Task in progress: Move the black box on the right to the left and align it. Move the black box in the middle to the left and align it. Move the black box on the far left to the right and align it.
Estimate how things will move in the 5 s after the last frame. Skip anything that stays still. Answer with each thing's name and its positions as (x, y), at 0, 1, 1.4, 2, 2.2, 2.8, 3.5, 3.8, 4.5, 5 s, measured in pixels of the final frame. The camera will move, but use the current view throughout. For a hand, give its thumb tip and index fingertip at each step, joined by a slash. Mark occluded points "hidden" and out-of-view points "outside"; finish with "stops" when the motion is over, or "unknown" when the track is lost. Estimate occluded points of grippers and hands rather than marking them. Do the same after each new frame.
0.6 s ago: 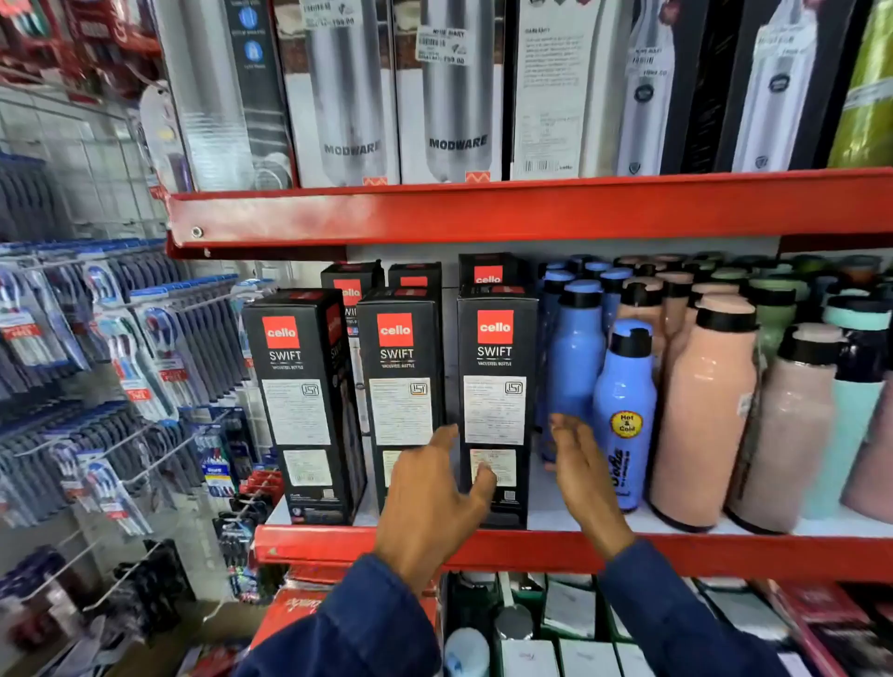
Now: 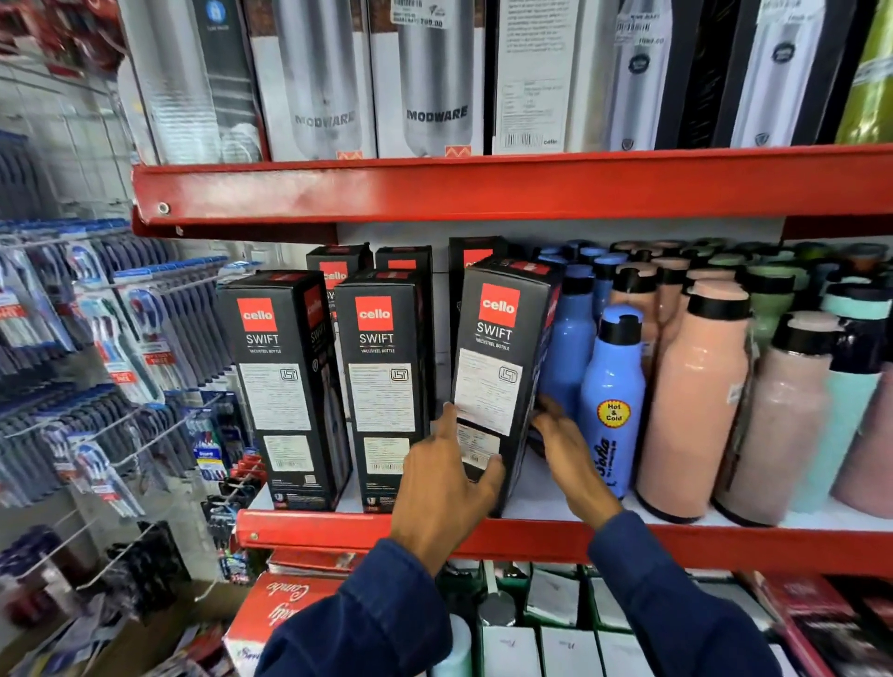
black Cello Swift bottle box: (384, 394) (384, 394) (384, 394) (359, 376) (358, 376) (399, 393) (385, 393) stops
left hand: (497, 444)/(457, 395) (468, 457)/(458, 419) (376, 463)/(350, 417) (395, 449)/(334, 396) (377, 461)/(324, 397) (371, 442)/(361, 390) (277, 453)/(248, 414) (306, 449)/(263, 412) (264, 448)/(283, 391) (279, 483)/(282, 452)
right hand: (528, 412)/(518, 391) (536, 448)/(542, 424) (432, 459)/(428, 423) (415, 443)/(400, 410) (426, 429)/(430, 391) (416, 451)/(435, 425) (312, 456)/(318, 413) (299, 427)/(310, 388) (304, 442)/(304, 435) (317, 485)/(331, 452)

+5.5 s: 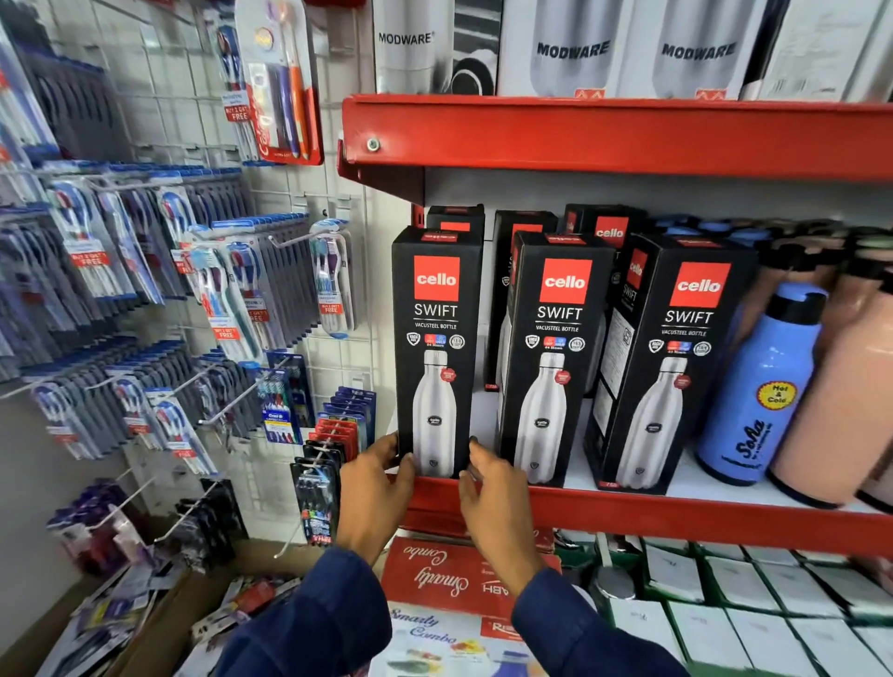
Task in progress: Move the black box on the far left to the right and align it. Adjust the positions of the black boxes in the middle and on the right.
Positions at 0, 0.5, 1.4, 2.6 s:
left hand: (407, 455)/(409, 440) (404, 460)/(389, 432) (516, 474)/(497, 427) (631, 483)/(624, 448)
right hand: (461, 469)/(459, 442) (473, 481)/(475, 449) (563, 484)/(570, 436) (680, 482)/(696, 453)

